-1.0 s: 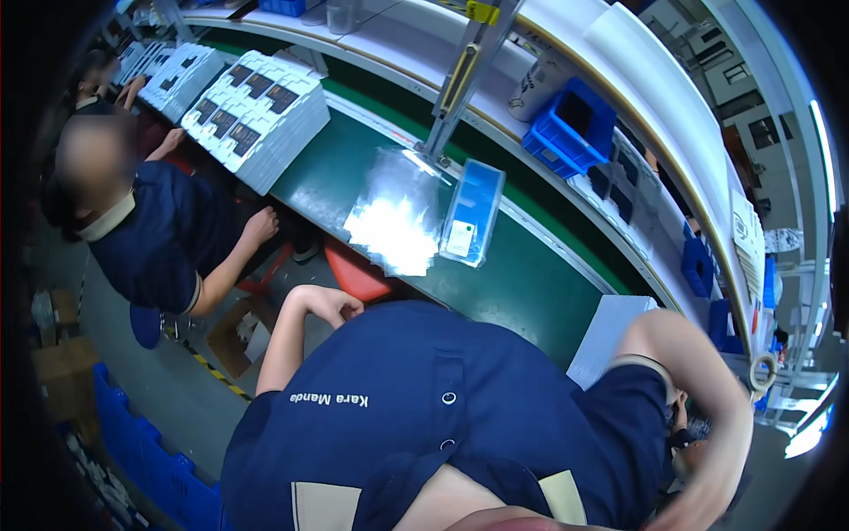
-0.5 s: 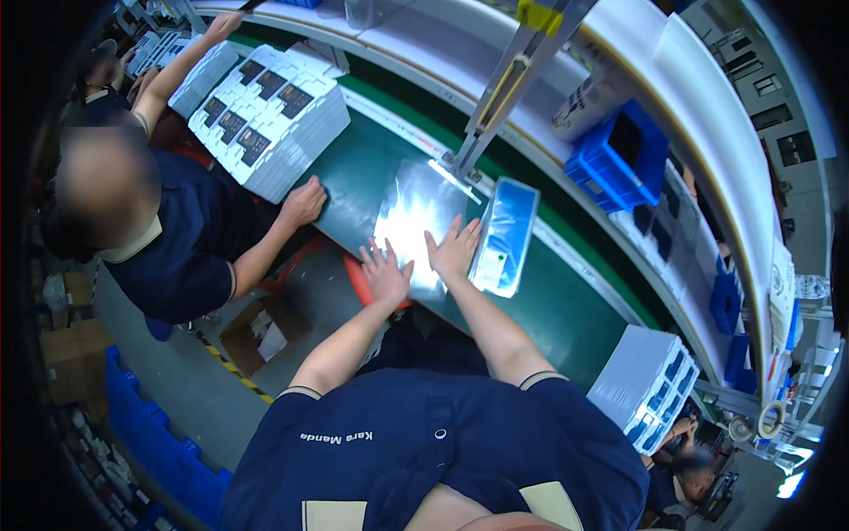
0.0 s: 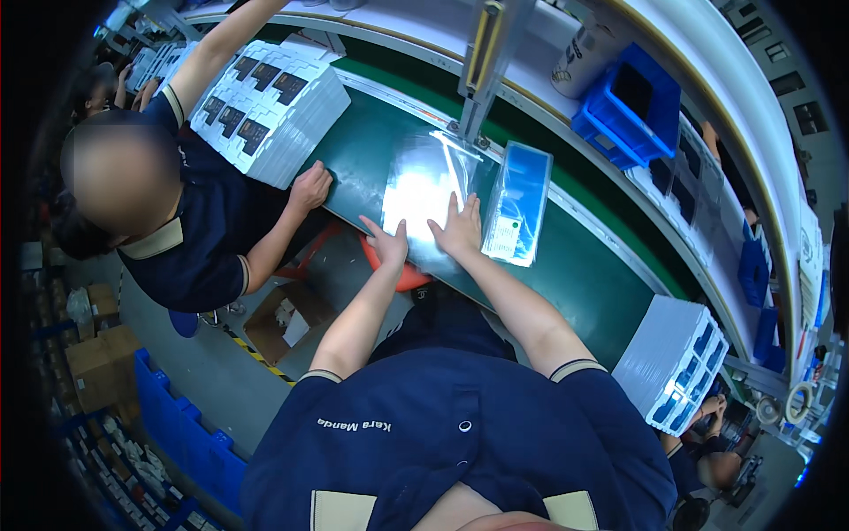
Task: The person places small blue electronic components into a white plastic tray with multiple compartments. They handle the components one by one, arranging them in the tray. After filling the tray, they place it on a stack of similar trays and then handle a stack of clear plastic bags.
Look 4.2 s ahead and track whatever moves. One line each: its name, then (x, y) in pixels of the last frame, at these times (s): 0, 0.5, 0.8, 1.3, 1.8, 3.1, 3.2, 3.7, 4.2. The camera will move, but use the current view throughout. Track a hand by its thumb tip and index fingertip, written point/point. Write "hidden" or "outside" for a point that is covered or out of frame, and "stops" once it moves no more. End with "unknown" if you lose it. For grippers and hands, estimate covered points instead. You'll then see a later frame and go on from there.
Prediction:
stack of clear plastic bags: (427, 199) (423, 196) (429, 192) (422, 200) (417, 197) (404, 213) (402, 216) (392, 232) (400, 230)
left hand: (407, 222)/(357, 218) (415, 237)/(381, 220) (438, 233)/(407, 214) (428, 227)/(396, 204) (424, 224)/(389, 201) (403, 229)/(379, 229) (404, 232)/(384, 229) (406, 254)/(404, 249) (405, 257)/(403, 254)
right hand: (431, 223)/(459, 194) (436, 241)/(447, 205) (446, 210)/(473, 181) (431, 208)/(456, 176) (431, 211)/(453, 173) (410, 189)/(432, 149) (405, 195)/(422, 152) (395, 247)/(382, 211) (410, 217)/(424, 180)

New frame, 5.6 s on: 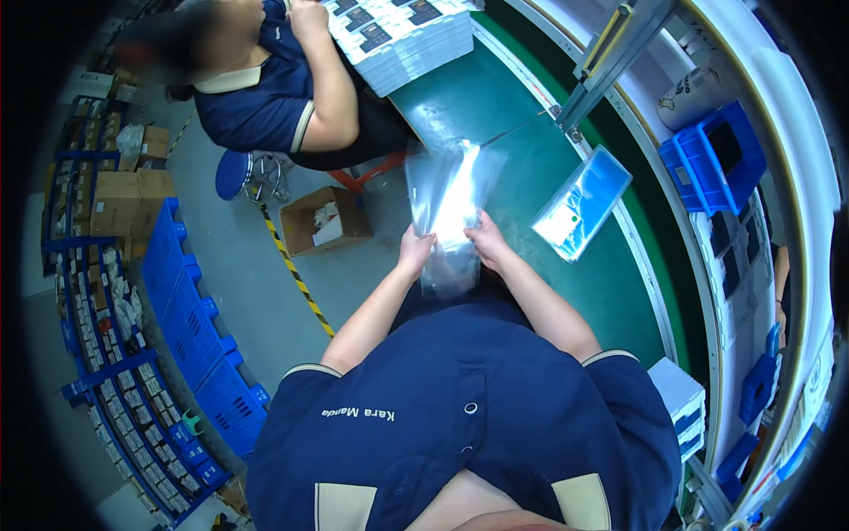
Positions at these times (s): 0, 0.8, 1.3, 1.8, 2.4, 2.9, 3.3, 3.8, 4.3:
stack of clear plastic bags: (451, 215) (350, 195) (338, 235) (328, 228) stops
pack of blue film sheets: (581, 203) (581, 203) (581, 203) (581, 203) (581, 203) (592, 193) (585, 201) (546, 255) (417, 337)
left hand: (436, 235)/(431, 223) (343, 230)/(340, 205) (312, 234)/(316, 232) (307, 221)/(320, 235) (329, 252)/(329, 256) (363, 249)/(363, 250) (377, 284)/(375, 283) (380, 321)/(379, 315) (382, 414)/(385, 409)
right hand: (463, 227)/(465, 211) (314, 215)/(334, 196) (321, 233)/(335, 225) (422, 258)/(438, 256) (433, 279)/(442, 275) (543, 207)/(590, 213) (553, 207)/(609, 201) (527, 276)/(567, 250) (410, 354)/(423, 353)

